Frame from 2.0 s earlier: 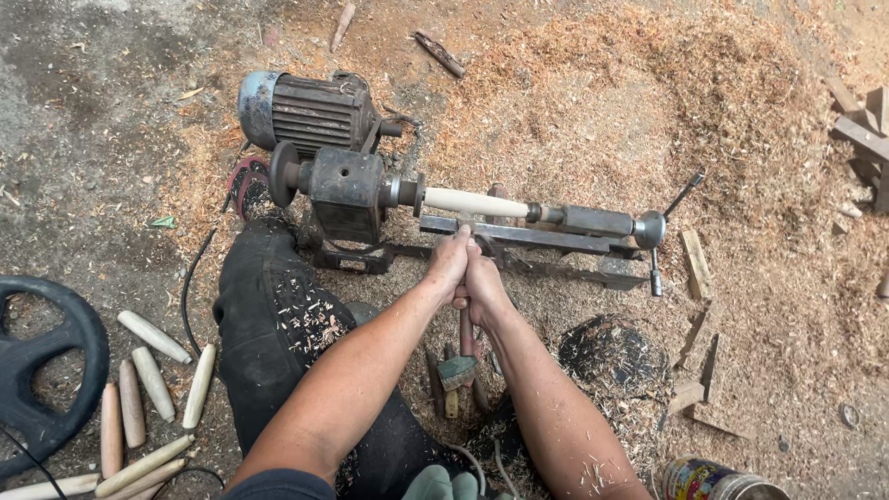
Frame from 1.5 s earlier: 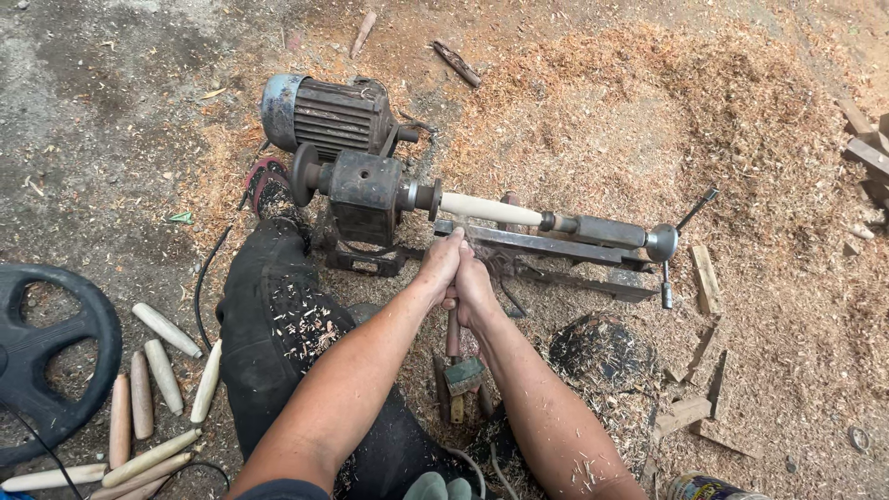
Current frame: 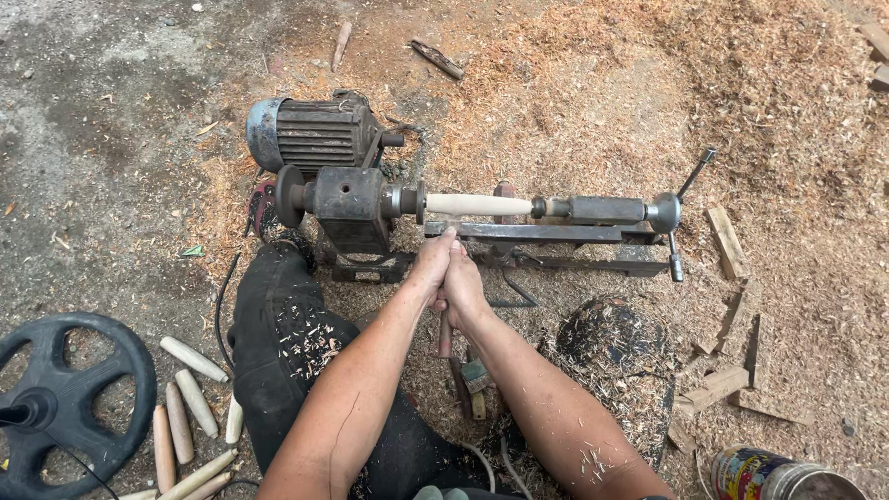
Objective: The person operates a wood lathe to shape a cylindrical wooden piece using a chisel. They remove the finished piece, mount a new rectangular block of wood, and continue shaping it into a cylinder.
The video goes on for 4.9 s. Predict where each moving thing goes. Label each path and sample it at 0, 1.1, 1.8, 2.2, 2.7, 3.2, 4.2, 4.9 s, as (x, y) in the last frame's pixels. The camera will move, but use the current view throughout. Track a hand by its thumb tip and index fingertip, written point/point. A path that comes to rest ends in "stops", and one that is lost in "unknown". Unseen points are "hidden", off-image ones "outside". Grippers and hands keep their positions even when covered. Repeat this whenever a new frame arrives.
wide chisel with reddish-brown handle: (449, 292) (507, 291) (553, 293) (539, 293) (516, 295) (490, 294) (444, 298) (429, 294)
left hand: (449, 229)/(463, 254) (495, 230)/(509, 254) (524, 235)/(544, 258) (513, 234)/(533, 255) (500, 232)/(517, 254) (480, 230)/(496, 251) (445, 230)/(461, 252) (434, 232)/(447, 254)
right hand: (457, 244)/(439, 259) (509, 250)/(490, 267) (535, 249)/(534, 274) (528, 244)/(519, 268) (513, 246)/(503, 269) (491, 246)/(477, 265) (452, 245)/(434, 265) (441, 248)/(423, 263)

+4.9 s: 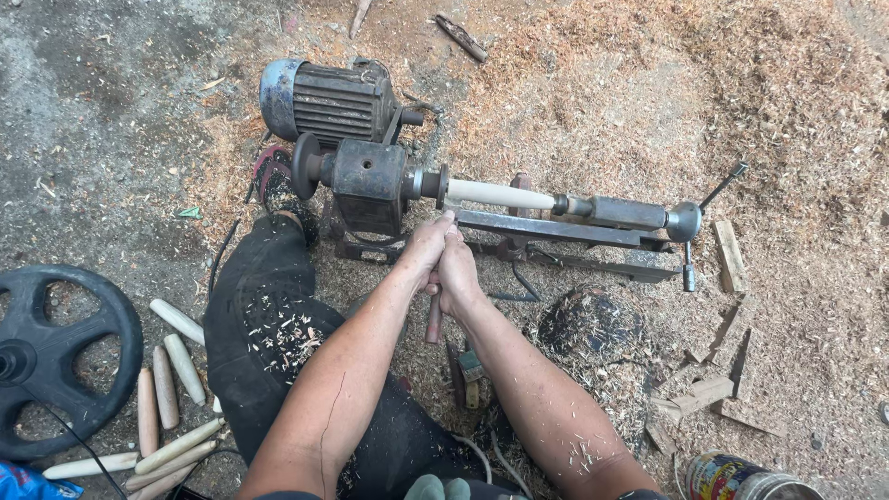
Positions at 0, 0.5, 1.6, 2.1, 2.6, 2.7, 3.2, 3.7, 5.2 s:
wide chisel with reddish-brown handle: (440, 276) (442, 273) (516, 301) (450, 328) (418, 375) stops
narrow chisel with bright red handle: hidden hidden hidden hidden (505, 321) (501, 313) (472, 259) (458, 246) (484, 280)
left hand: (447, 213)/(458, 237) (453, 209)/(464, 233) (513, 241)/(515, 273) (496, 263)/(468, 283) (486, 292)/(466, 303) (491, 302)/(466, 304) (467, 234)/(484, 251) (449, 223)/(475, 239) (473, 254)/(467, 284)
right hand: (453, 231)/(433, 244) (461, 226)/(440, 235) (515, 260)/(508, 286) (460, 348)/(459, 346) (512, 357)/(509, 348) (498, 329)/(501, 324) (479, 248)/(468, 261) (461, 229)/(454, 244) (483, 277)/(483, 294)

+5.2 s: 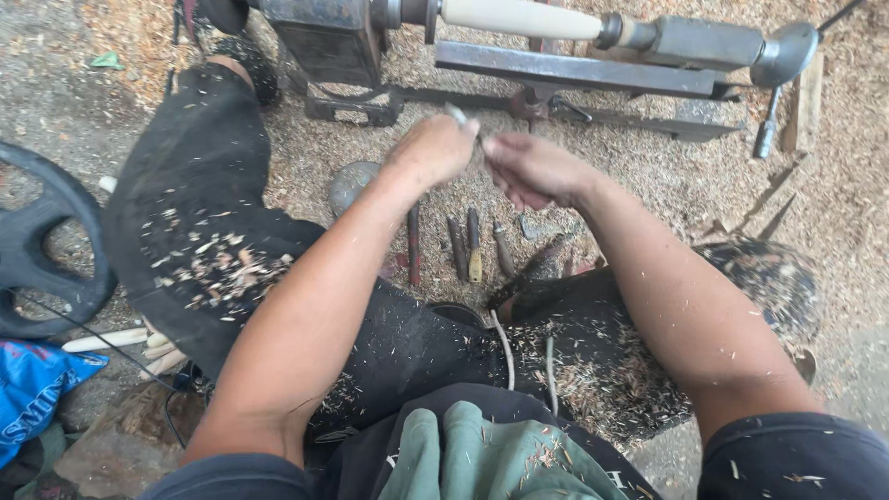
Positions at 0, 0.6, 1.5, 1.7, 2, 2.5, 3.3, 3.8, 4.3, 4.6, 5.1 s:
narrow chisel with bright red handle: (489, 149) (495, 208) stops
small chisel with gray-brown handle: (503, 249) (516, 260) (566, 112) (565, 117) (566, 102) (565, 101) (566, 97) (565, 101) stops
left hand: (474, 112)/(467, 154) (531, 108)/(500, 147) (559, 77)/(571, 102) (556, 66)/(570, 95) (559, 67)/(577, 98) (554, 66)/(553, 101) stops
right hand: (488, 144)/(488, 167) (493, 254)/(504, 245) (570, 88)/(560, 110) (564, 88)/(554, 107) (577, 74)/(561, 102) (574, 74)/(560, 102) stops

